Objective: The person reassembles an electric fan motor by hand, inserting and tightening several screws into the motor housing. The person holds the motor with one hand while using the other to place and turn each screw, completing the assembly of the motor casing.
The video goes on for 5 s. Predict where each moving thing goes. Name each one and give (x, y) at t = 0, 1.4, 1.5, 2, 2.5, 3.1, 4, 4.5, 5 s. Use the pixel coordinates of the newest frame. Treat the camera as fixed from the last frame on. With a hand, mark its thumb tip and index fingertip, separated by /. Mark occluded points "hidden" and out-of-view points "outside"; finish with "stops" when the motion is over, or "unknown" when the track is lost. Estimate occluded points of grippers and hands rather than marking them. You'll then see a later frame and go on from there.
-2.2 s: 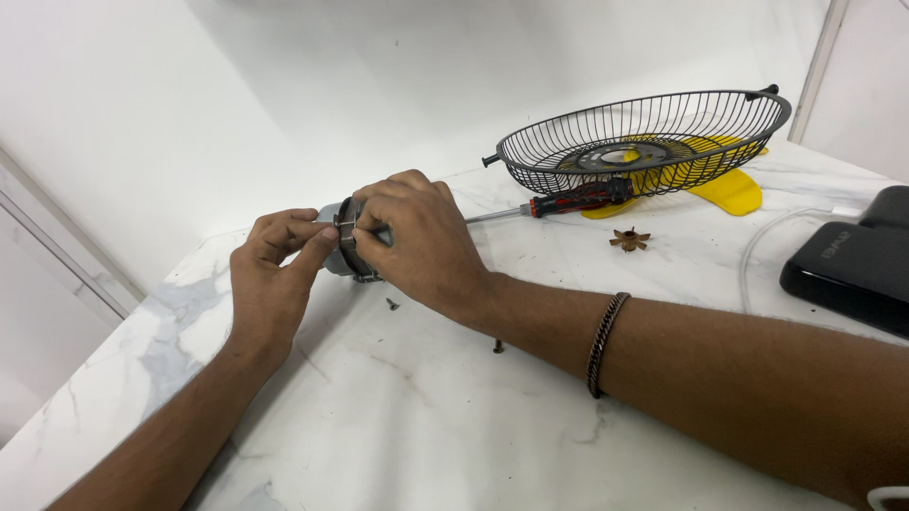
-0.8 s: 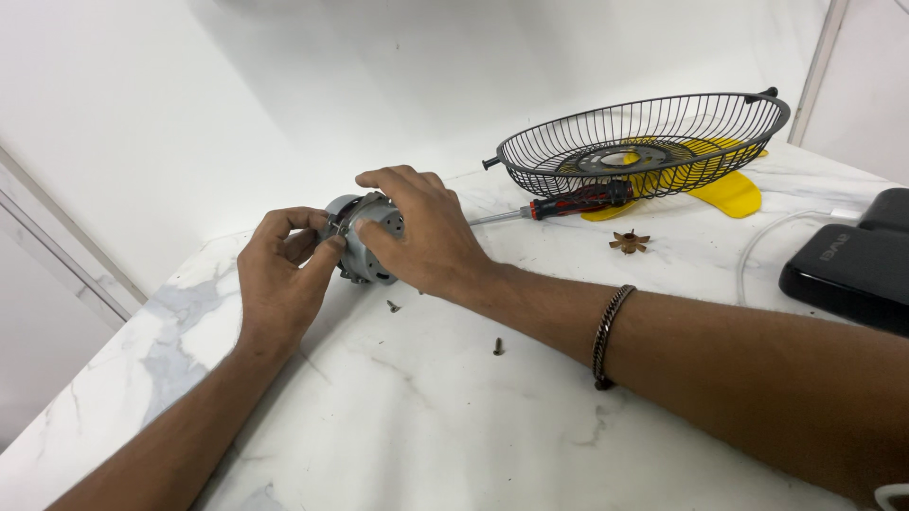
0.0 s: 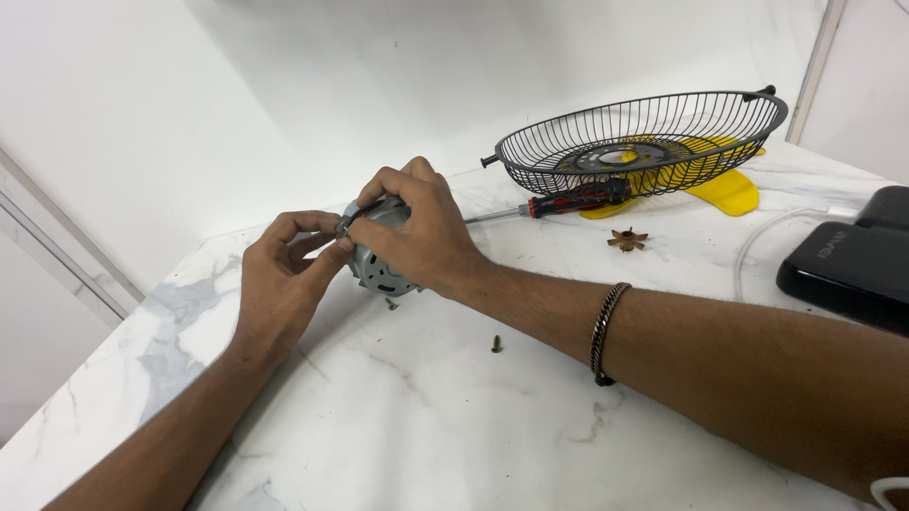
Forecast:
gray electric fan motor: (378, 247) (355, 249) (353, 244) (360, 220) (373, 185) (382, 202) (388, 204) (372, 223) (366, 231)
long silver screw: hidden hidden hidden hidden (341, 242) (341, 242) (328, 255) (309, 228) (308, 213)
left hand: (346, 243)/(338, 226) (311, 235)/(319, 224) (310, 239)/(310, 219) (328, 239)/(317, 213) (295, 227)/(299, 220) (338, 247)/(337, 223) (329, 252)/(323, 256) (302, 227)/(309, 218) (293, 203)/(296, 209)
right hand: (354, 228)/(363, 214) (366, 293)/(378, 209) (366, 294)/(376, 198) (395, 255)/(354, 180) (402, 224)/(379, 147) (415, 237)/(388, 163) (395, 249)/(411, 168) (395, 258)/(372, 183) (390, 264)/(356, 189)

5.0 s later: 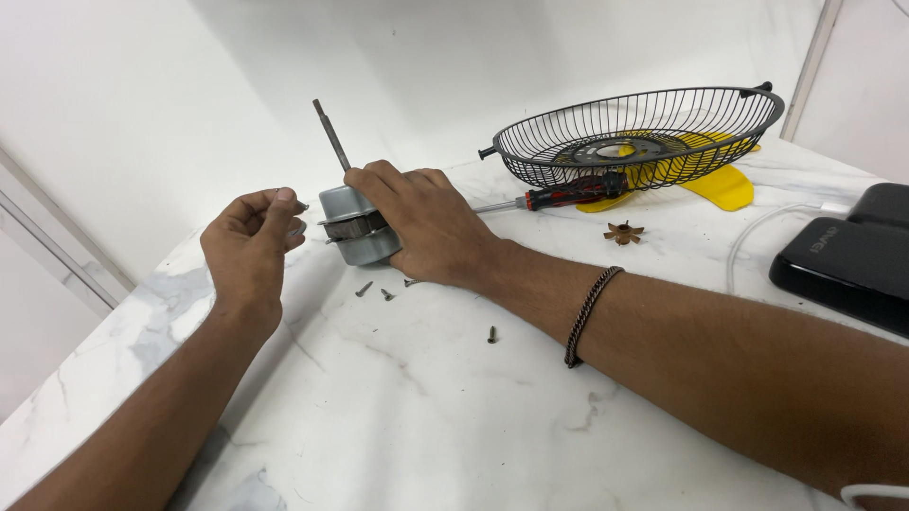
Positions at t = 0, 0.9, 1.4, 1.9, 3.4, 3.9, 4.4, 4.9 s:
long silver screw: (300, 206) (317, 230) (323, 229) (320, 229) (313, 216) (341, 241) (349, 249) (321, 225)
left hand: (284, 195)/(287, 201) (303, 228)/(297, 209) (311, 228)/(301, 211) (310, 228)/(298, 210) (302, 199)/(305, 216) (346, 245)/(344, 259) (350, 248)/(345, 263) (318, 220)/(325, 224)
right hand: (384, 258)/(349, 182) (416, 241)/(375, 187) (356, 232)/(392, 184) (352, 226)/(395, 180) (368, 223)/(397, 166) (354, 221)/(401, 154) (367, 220)/(410, 153) (363, 222)/(406, 154)

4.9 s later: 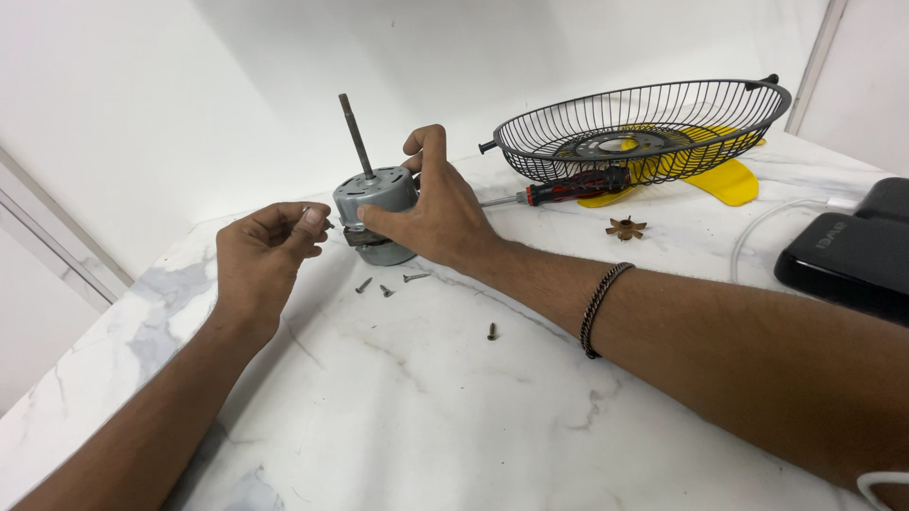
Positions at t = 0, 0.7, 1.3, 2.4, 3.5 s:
long silver screw: (324, 220) (338, 229) hidden (361, 244) (365, 241)
left hand: (320, 215)/(327, 219) (324, 218)/(335, 230) (343, 217)/(341, 228) (353, 265)/(350, 263) (368, 262)/(365, 280)
right hand: (365, 217)/(408, 149) (361, 233)/(383, 170) (365, 230)/(376, 185) (357, 217)/(378, 172) (359, 213)/(384, 168)

